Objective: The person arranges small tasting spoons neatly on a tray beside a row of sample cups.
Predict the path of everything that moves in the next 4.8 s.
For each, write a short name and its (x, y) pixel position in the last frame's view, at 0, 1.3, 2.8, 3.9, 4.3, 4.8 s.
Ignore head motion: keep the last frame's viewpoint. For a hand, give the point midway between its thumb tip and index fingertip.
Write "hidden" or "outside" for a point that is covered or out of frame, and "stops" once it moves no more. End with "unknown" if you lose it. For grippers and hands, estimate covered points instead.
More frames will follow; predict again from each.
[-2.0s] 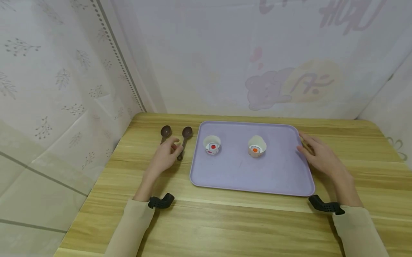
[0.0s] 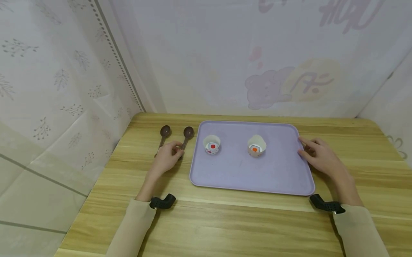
dark brown plastic spoon: (185, 142) (185, 140) (185, 133) (189, 130) (190, 130) (193, 130)
left hand: (177, 149) (177, 147) (179, 142) (183, 140) (184, 140) (187, 140)

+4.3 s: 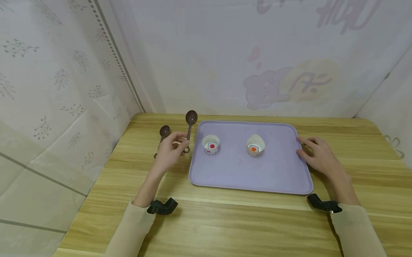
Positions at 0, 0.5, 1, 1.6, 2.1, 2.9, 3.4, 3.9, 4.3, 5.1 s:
dark brown plastic spoon: (189, 130) (192, 130) (194, 130) (198, 132) (200, 132) (205, 134) (210, 138) (217, 137) (220, 136) (225, 135)
left hand: (183, 139) (186, 140) (188, 142) (193, 145) (194, 144) (199, 146) (205, 150) (212, 149) (215, 148) (220, 147)

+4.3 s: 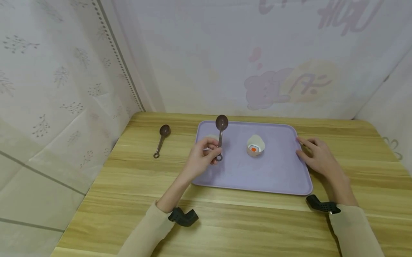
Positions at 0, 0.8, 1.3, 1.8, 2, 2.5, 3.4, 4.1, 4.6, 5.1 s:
dark brown plastic spoon: (221, 136) (225, 135) (229, 135) (232, 134) (232, 136) (234, 139) (235, 142) (235, 145) stops
left hand: (215, 148) (221, 147) (224, 146) (227, 145) (228, 147) (229, 150) (229, 153) (228, 155) stops

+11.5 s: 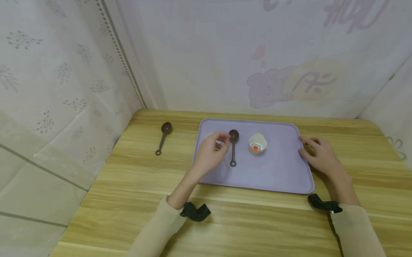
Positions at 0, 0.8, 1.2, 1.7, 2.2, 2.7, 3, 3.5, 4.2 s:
left hand: (225, 141) (215, 136) (210, 133) (204, 130) (197, 127) (193, 125) (189, 124) (184, 122) (178, 121)

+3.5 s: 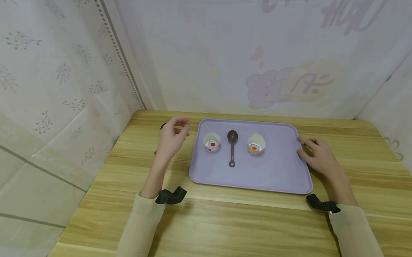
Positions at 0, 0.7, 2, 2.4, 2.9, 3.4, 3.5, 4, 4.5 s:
left hand: (183, 123) (177, 122) (166, 122) (164, 123) (161, 123) (159, 125) (159, 126) (156, 127) (155, 130)

